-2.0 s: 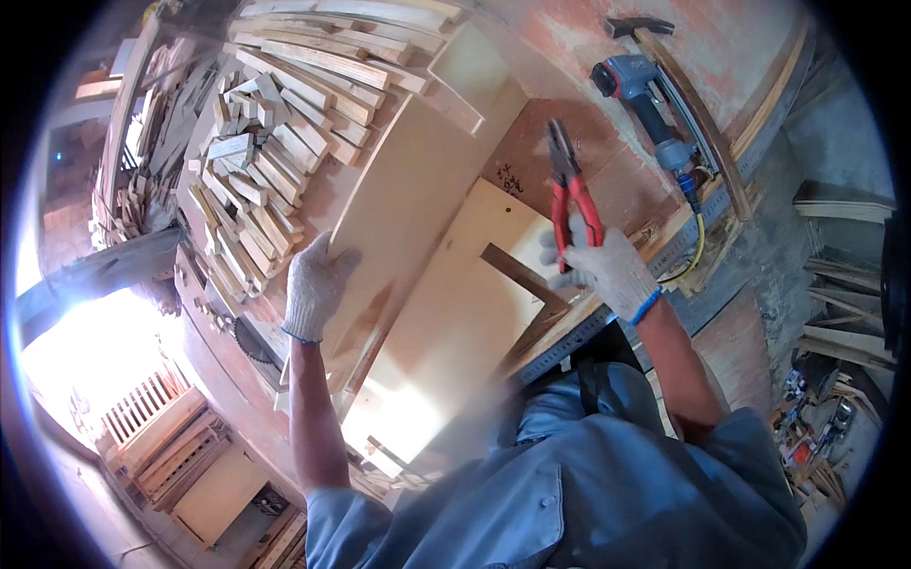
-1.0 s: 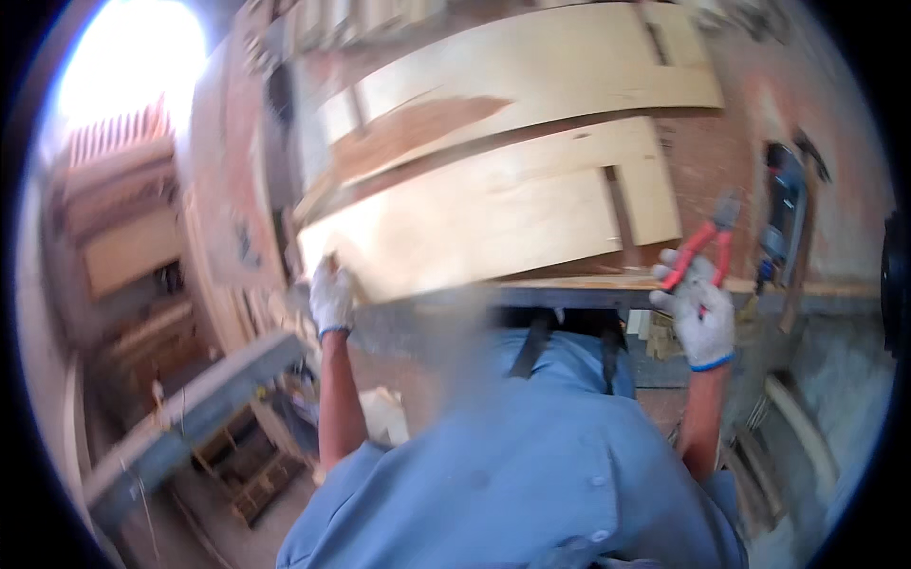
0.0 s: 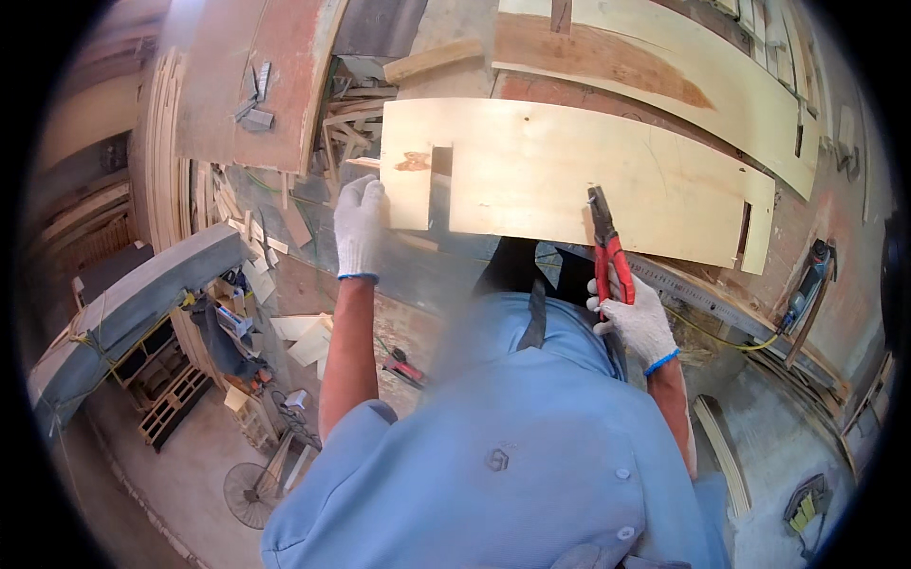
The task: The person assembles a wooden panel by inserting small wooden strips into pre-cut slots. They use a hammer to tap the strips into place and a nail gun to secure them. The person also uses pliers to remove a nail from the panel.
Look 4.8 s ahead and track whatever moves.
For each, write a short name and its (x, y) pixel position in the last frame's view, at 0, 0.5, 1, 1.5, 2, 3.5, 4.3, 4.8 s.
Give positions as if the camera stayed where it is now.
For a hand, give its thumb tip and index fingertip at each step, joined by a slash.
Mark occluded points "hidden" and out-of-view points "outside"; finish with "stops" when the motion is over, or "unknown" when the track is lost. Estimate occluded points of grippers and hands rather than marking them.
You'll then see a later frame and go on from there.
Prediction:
red-handled pliers: (608, 245) (608, 244) (624, 243) (631, 234) (635, 236) (782, 257) stops
claw hammer with wooden handle: (813, 306) (813, 306) (813, 306) (813, 306) (813, 306) (820, 287) outside (675, 34)
slotted plywood panel with brown patch: (676, 74) (676, 74) (676, 74) (676, 74) (674, 75) (658, 68) (653, 73) (653, 73)
plain slotted plywood panel: (584, 178) (574, 176) (594, 192) stops
thin wood sliver: (364, 164) (393, 169) (368, 163) hidden hidden hidden hidden hidden
left hand: (374, 185)/(374, 180) (380, 181)/(395, 187) (390, 176)/(378, 158) (564, 63)/(555, 23) (613, 43)/(606, 9) (539, 14)/outside stops
right hand: (600, 302)/(598, 274) (603, 303)/(601, 271) (613, 299)/(610, 274) (619, 289)/(617, 262) (618, 289)/(614, 267) (800, 320)/(800, 328) (727, 35)/(735, 26) (707, 98)/(711, 97)

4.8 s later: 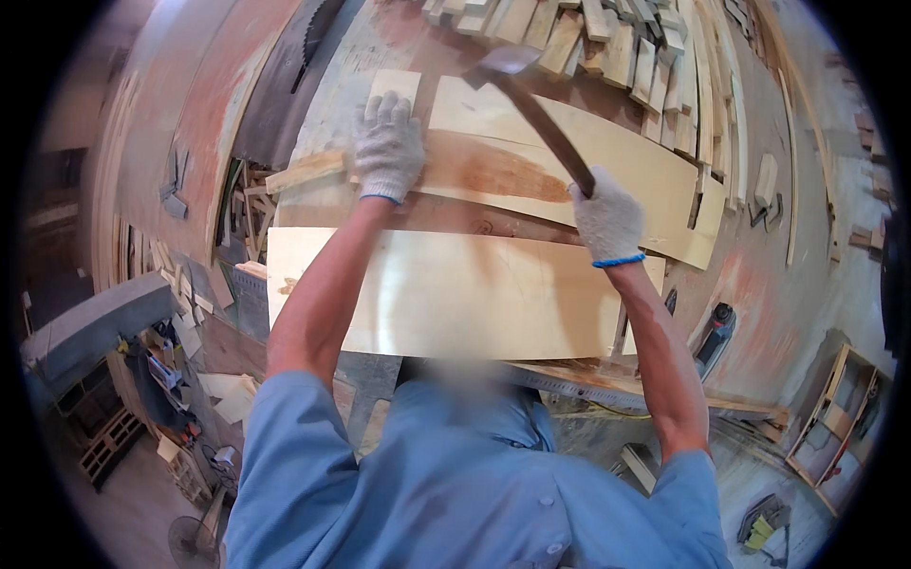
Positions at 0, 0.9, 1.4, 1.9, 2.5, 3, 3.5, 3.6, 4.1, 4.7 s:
red-handled pliers: (667, 335) (667, 335) (667, 335) (667, 335) (667, 335) (664, 317) (671, 341) (694, 346) (679, 347) (679, 347)
claw hammer with wooden handle: (544, 125) (735, 339) (714, 353) stops
plain slotted plywood panel: (470, 294) (470, 294) (484, 272) (565, 168) (522, 175) (495, 177) (495, 177) (495, 177) (513, 163) (548, 168)
short wooden block: (305, 172) (305, 172) (305, 172) (305, 172) (305, 172) (261, 148) (266, 94) (286, 61) (366, 41) (366, 41)
left hand: (415, 121)/(405, 102) (293, 178)/(284, 162) (258, 283)/(268, 278) (279, 125)/(283, 121) (307, 131)/(299, 127) (275, 184)/(277, 149) (259, 107)/(261, 89) (270, 66)/(263, 37) (331, 117)/(321, 128) (559, 183)/(565, 156)
right hand: (577, 189)/(584, 185) (695, 353)/(707, 357) (640, 318)/(649, 316) (735, 258)/(720, 257) (670, 263)/(666, 268) (644, 313)/(649, 308) (657, 330)/(672, 330) (660, 319)/(677, 316) (656, 245)/(666, 251) (721, 182)/(733, 192)

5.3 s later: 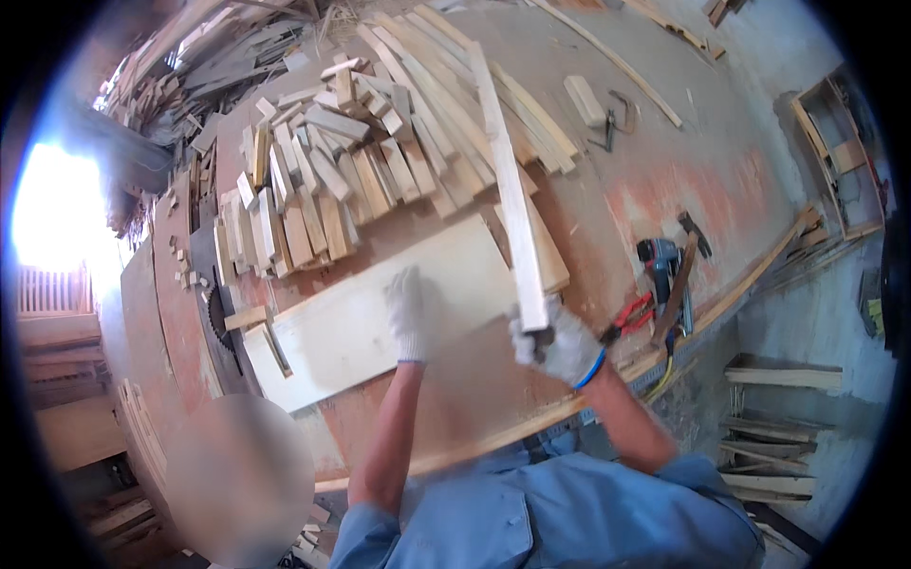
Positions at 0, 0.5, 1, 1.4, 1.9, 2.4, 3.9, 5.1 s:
plain slotted plywood panel: (399, 310) (399, 310) (399, 310) (399, 313) (410, 321) (438, 325) (436, 324) (457, 317)
long curved wooden strip: (510, 192) (506, 248) (455, 348) (439, 357) (439, 357) hidden hidden hidden
left hand: (432, 289)/(419, 271) (494, 338)/(466, 307) (385, 402)/(380, 374) (292, 408)/(276, 398) (272, 413)/(262, 406) (302, 423)/(285, 411) (299, 425)/(283, 411) (506, 339)/(526, 318)
right hand: (545, 301)/(515, 309) (485, 419)/(487, 415) (561, 316)/(564, 315) (572, 269)/(581, 252) (579, 268)/(581, 260) (598, 298)/(596, 286) (589, 299)/(593, 286) (611, 322)/(615, 308)

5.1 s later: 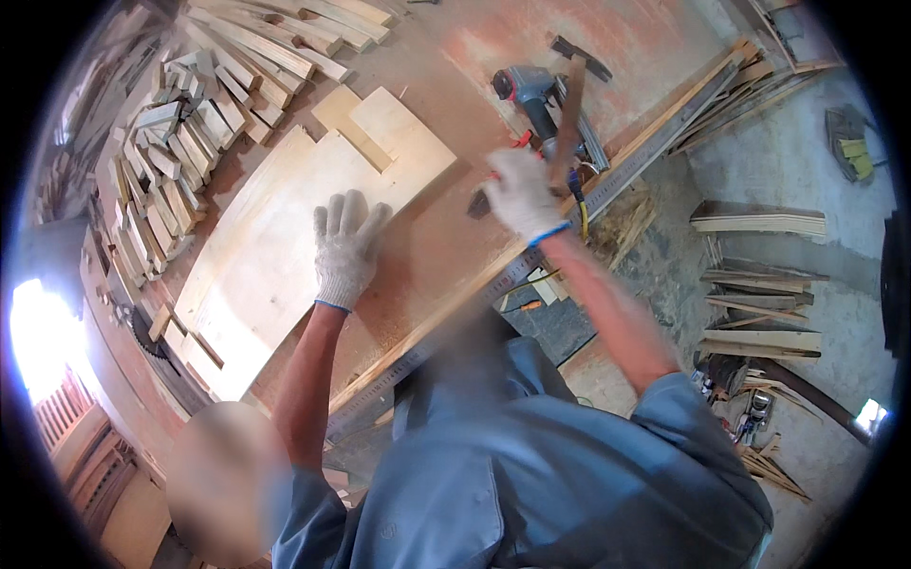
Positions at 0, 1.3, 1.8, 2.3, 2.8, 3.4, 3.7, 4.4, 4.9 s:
grey pneumatic nail gun: (544, 114) (469, 163) (410, 221) (341, 274) (262, 364) (237, 397) (236, 400) (226, 430) (282, 391)
plain slotted plywood panel: (302, 235) (284, 258) (277, 279) (252, 313) (241, 319) (219, 365) (235, 329) (239, 328) (249, 310)
left hand: (370, 239)/(382, 208) (377, 239)/(384, 209) (349, 271)/(326, 241) (283, 348)/(261, 328) (289, 340)/(262, 324) (254, 388)/(231, 381) (283, 369)/(262, 358) (256, 387)/(245, 379) (245, 321)/(230, 310)
right hand: (491, 181)/(492, 164) (492, 183)/(510, 188) (449, 223)/(460, 224) (394, 259)/(411, 261) (315, 337)/(329, 332) (287, 360)/(298, 357) (295, 364)/(306, 360) (281, 389)/(292, 386) (359, 355)/(377, 352)

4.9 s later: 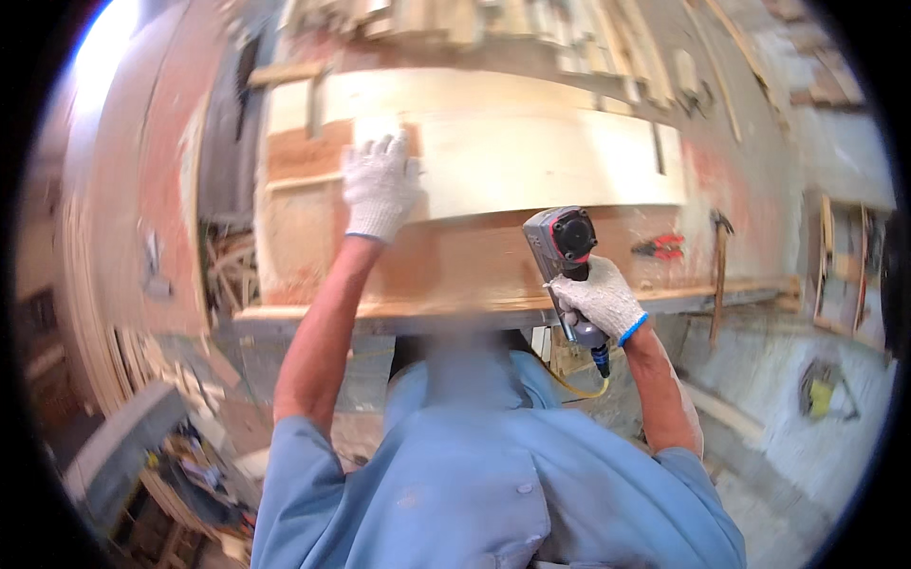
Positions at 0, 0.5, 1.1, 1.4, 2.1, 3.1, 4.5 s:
grey pneumatic nail gun: (564, 259) (664, 274) (684, 278) stops
plain slotted plywood panel: (520, 164) (587, 163) (622, 199) (588, 207) (476, 261) (599, 227) (689, 256)
left hand: (410, 160)/(399, 137) (505, 117)/(492, 106) (534, 162)/(507, 153) (470, 225)/(455, 223) (476, 33)/(489, 7) (638, 205)/(646, 187) (628, 194)/(640, 178)
right hand: (552, 283)/(558, 292) (620, 293)/(634, 275) (702, 211)/(706, 210) (698, 183)/(676, 171) (672, 204)/(643, 196) (610, 154)/(599, 152) (610, 200)/(607, 189)

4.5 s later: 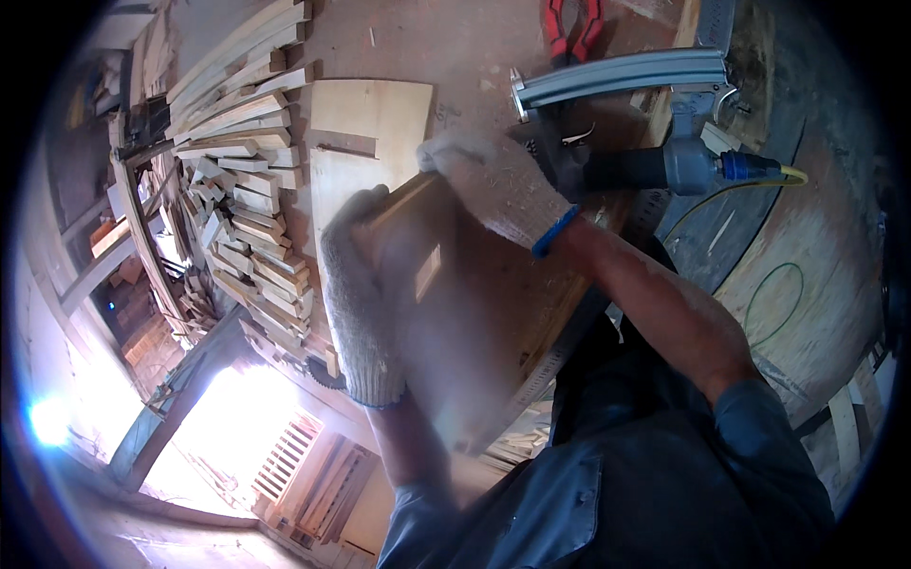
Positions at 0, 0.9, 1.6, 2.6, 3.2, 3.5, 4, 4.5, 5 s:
grey pneumatic nail gun: (619, 145) (607, 148) (673, 140) (725, 292) (752, 366) (722, 365) (689, 371) (712, 357) (711, 341)
plain slotted plywood panel: (434, 299) (403, 325) (425, 352) (488, 322) (533, 332) (519, 321) (515, 325) (518, 342) (535, 350)
left hand: (389, 237)/(366, 198) (340, 256)/(328, 206) (373, 271)/(398, 207) (476, 209)/(494, 170) (555, 222)/(565, 196) (558, 206)/(573, 186) (561, 208)/(578, 194) (587, 216)/(588, 200) (627, 231)/(620, 202)
right hand: (446, 166)/(432, 159) (608, 173)/(592, 106) (697, 199)/(690, 129) (707, 362)/(711, 319) (709, 448)/(728, 396) (688, 437)/(705, 389) (671, 430)/(664, 383) (665, 428)/(678, 387) (669, 399)/(678, 361)

